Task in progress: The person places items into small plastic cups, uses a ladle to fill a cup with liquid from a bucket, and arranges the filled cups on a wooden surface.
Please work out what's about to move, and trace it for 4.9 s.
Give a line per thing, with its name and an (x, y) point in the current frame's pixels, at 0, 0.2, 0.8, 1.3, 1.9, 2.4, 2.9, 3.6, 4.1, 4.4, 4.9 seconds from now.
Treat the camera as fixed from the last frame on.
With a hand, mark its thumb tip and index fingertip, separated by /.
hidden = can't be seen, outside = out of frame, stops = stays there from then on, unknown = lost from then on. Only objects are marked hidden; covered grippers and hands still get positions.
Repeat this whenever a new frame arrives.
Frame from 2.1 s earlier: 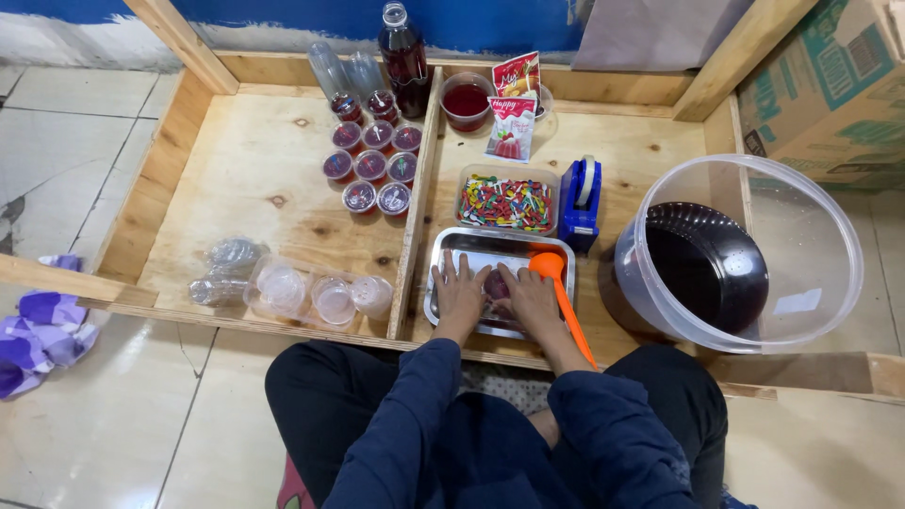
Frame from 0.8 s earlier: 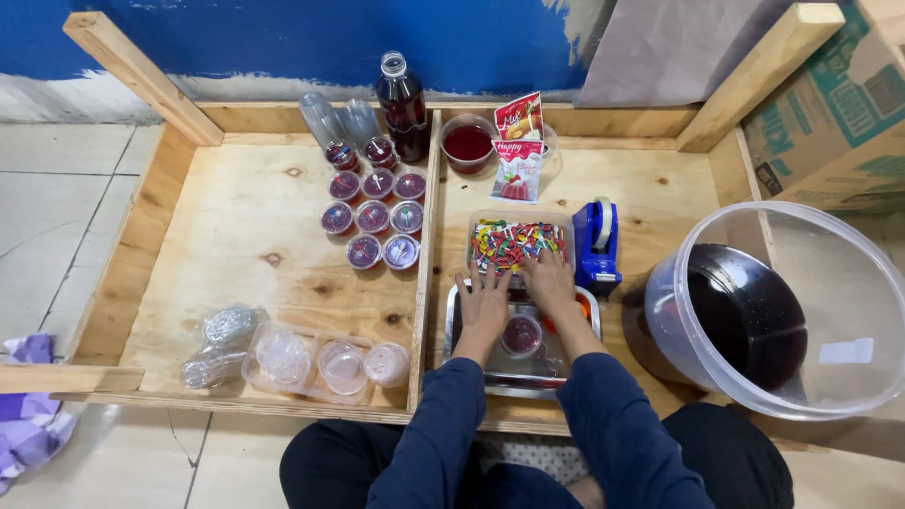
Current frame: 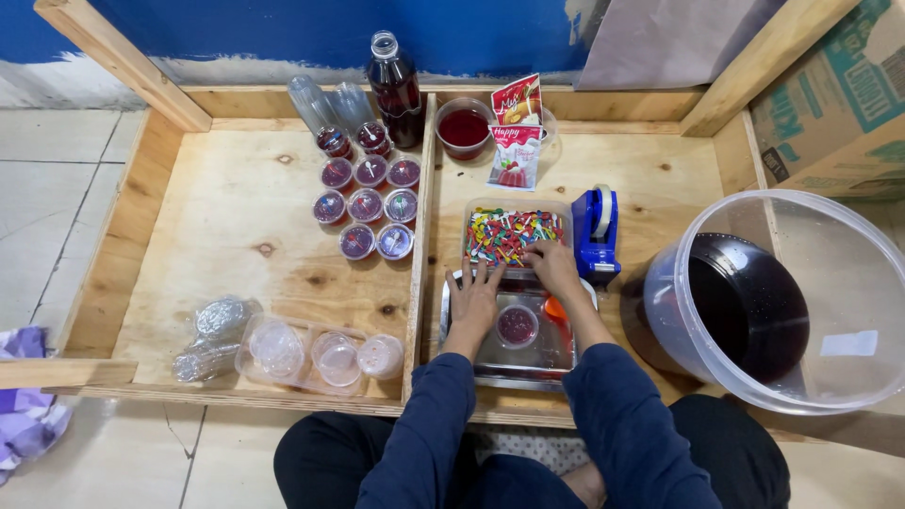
tiny white plastic spoon: hidden (531, 253) hidden hidden hidden (515, 323) stops
left hand: (491, 292)/(504, 265) (493, 295)/(500, 268) (493, 331)/(503, 315) (496, 343)/(510, 323) (543, 317)/(554, 293) (577, 288)/(588, 265) (575, 288)/(590, 265) (573, 290)/(588, 267) (571, 292)/(588, 269) (568, 292)/(587, 268) (503, 317)/(507, 306)
right hand: (524, 256)/(522, 250) (526, 256)/(525, 245) (515, 329)/(517, 331) (514, 338)/(513, 334) (605, 261)/(599, 248) (598, 252)/(599, 253) (597, 250)/(598, 254) (599, 281)/(596, 284) (601, 297)/(596, 298) (601, 287)/(601, 287) (547, 320)/(547, 319)

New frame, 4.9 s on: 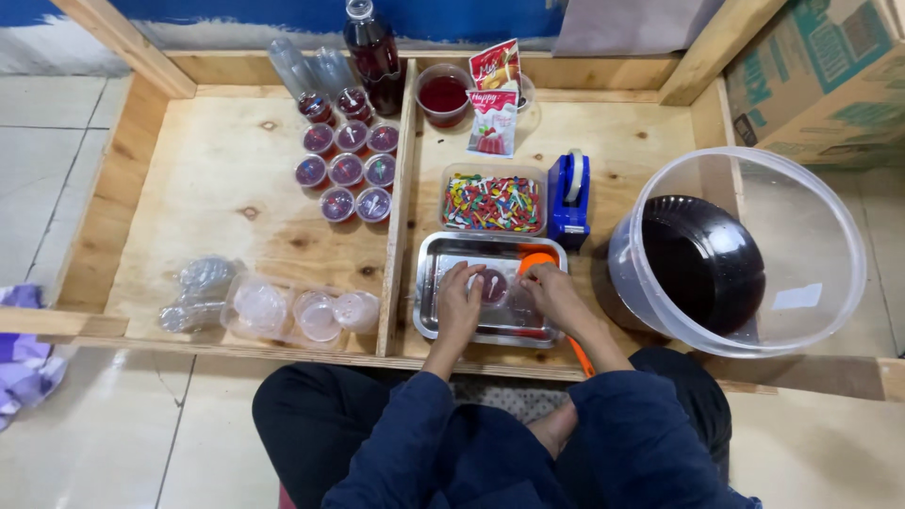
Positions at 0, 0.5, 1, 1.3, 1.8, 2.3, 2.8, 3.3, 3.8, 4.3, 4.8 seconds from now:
lidded plastic cup of red liquid: (489, 287) (484, 286) (487, 286) (485, 285) (489, 286) (489, 289) (484, 291) (406, 270) (300, 250) (303, 235) (298, 205)
tiny white plastic spoon: (493, 286) (493, 286) (492, 285) (490, 283) (493, 285) (493, 289) (488, 287) (413, 266) (305, 246) (305, 232) (298, 202)
left hand: (479, 278)/(483, 267) (491, 299)/(486, 297) (485, 289)/(481, 289) (485, 287)/(480, 287) (488, 287)/(475, 281) (485, 286)/(473, 280) (474, 287)/(465, 280) (393, 275)/(388, 262) (297, 258)/(288, 247) (305, 243)/(297, 237) (290, 211)/(283, 205)
right hand: (521, 282)/(522, 281) (497, 300)/(496, 297) (498, 294)/(502, 294) (495, 292)/(503, 293) (495, 290)/(508, 284) (498, 290)/(506, 281) (495, 289)/(500, 278) (420, 266)/(428, 254) (337, 269)/(305, 258) (330, 250)/(308, 244) (325, 227)/(310, 216)

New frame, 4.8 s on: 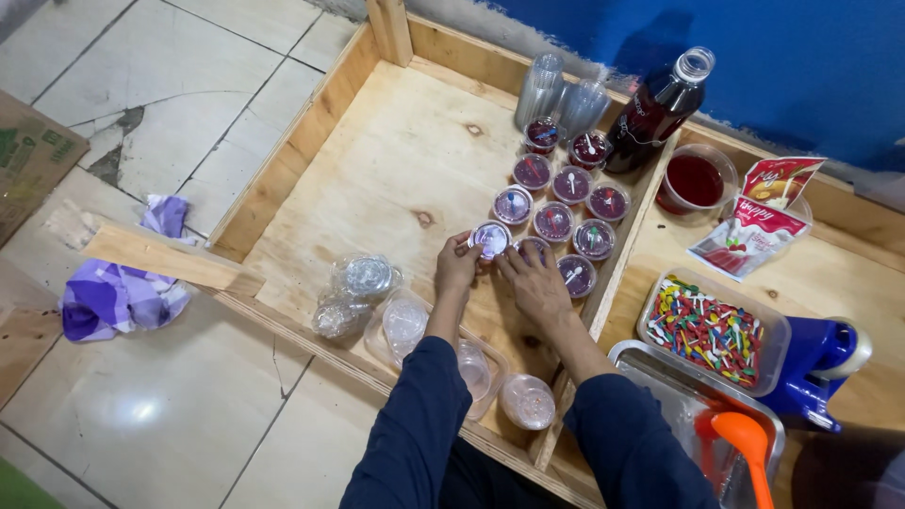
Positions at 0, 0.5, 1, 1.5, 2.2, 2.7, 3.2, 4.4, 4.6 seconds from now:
open clear plastic cup: (527, 402) (527, 402) (531, 399) (540, 407) (744, 480) (764, 481) (755, 457) outside outside
orange plastic ladle: (756, 474) (756, 474) (756, 474) (756, 474) (756, 474) (728, 470) outside outside outside
left hand: (482, 247)/(472, 234) (477, 268)/(464, 247) (530, 450)/(522, 369) (521, 420)/(506, 354) outside/(739, 446) outside/(763, 447) outside/(750, 426) outside/(802, 502) outside/(814, 508)
right hand: (511, 279)/(498, 259) (526, 284)/(507, 264) (530, 411)/(532, 374) (564, 435)/(574, 392) outside/(783, 499) outside/(742, 487) outside outside outside

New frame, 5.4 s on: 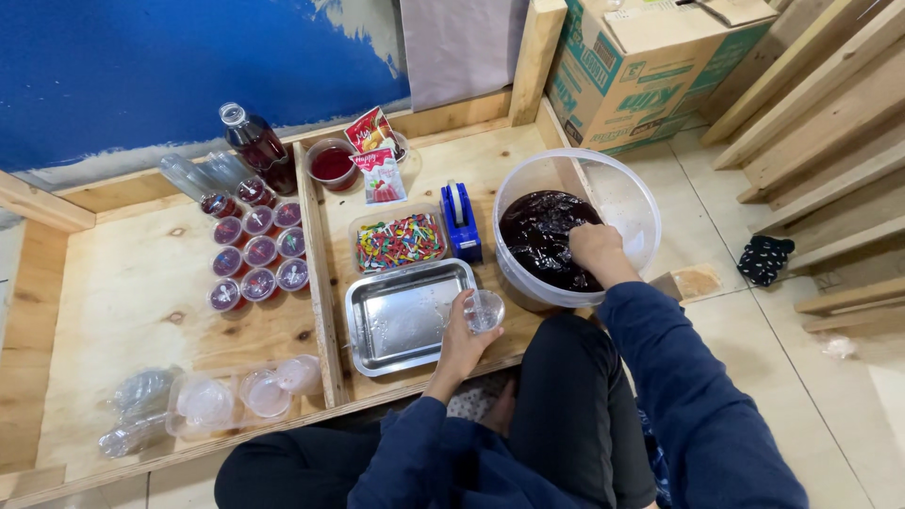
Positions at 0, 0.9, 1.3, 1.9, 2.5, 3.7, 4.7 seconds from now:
right hand: (582, 240)/(581, 246) (582, 225)/(581, 226) (555, 245)/(552, 245) (565, 233)/(567, 234) (559, 247)/(560, 251) (544, 254)/(546, 253) (587, 227)/(587, 232)

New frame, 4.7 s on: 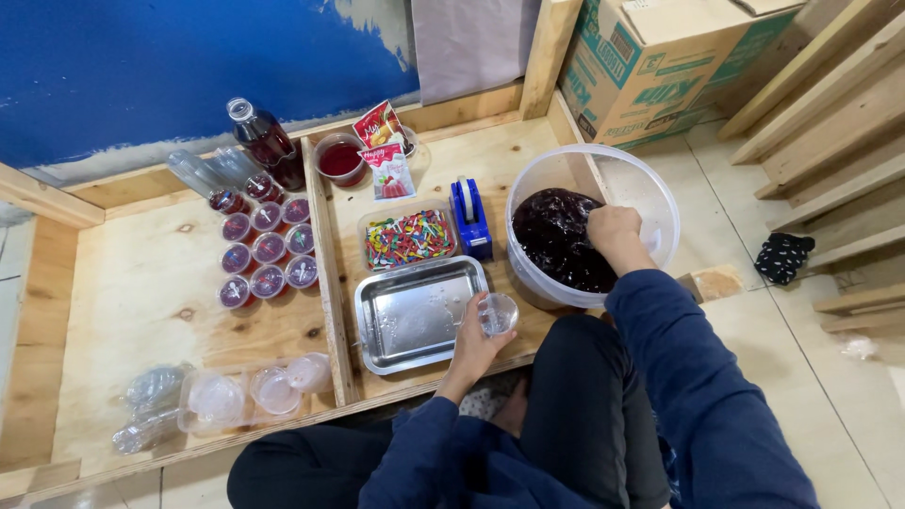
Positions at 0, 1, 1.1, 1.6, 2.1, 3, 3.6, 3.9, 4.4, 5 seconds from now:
open clear plastic cup: (496, 314) (497, 319) (500, 320) (500, 321) (496, 321) (498, 321) (497, 321) (499, 315) (495, 284) (488, 280)
orange plastic ladle: hidden hidden hidden (561, 277) (564, 262) (571, 225) (591, 227) (597, 236) (599, 249) (552, 279)
left hand: (517, 334)/(485, 291) (519, 338)/(487, 296) (520, 339)/(488, 297) (523, 342)/(489, 297) (516, 341)/(486, 297) (519, 341)/(488, 298) (518, 341)/(487, 297) (518, 336)/(487, 292) (517, 302)/(480, 257) (511, 301)/(471, 259)
right hand: (601, 223)/(601, 229) (597, 227)/(597, 234) (593, 228)/(594, 237) (569, 270)/(573, 266) (593, 231)/(596, 236) (579, 229)/(576, 221) (621, 225)/(616, 221) (648, 230)/(638, 228) (661, 245)/(650, 240) (592, 296)/(587, 288)

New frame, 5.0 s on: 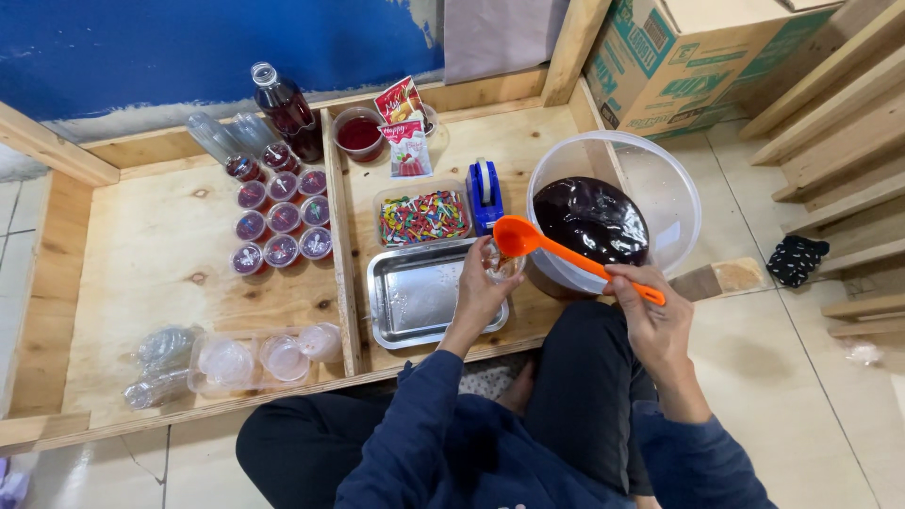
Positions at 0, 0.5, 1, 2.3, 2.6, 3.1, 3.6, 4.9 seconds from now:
orange plastic ladle: (573, 257) (578, 264) (600, 232) (588, 262) (575, 268) (605, 234) (596, 237) (598, 259)
left hand: (525, 281)/(488, 237) (531, 282)/(496, 239) (530, 285)/(495, 242) (542, 282)/(508, 233) (541, 280)/(509, 233) (537, 281)/(505, 235) (533, 283)/(503, 239) (543, 281)/(509, 234)
right hand: (612, 277)/(607, 269) (622, 300)/(616, 289) (621, 237)/(620, 233) (632, 281)/(625, 275) (610, 308)/(609, 300) (637, 245)/(634, 240) (630, 231)/(625, 228) (643, 275)/(634, 267)

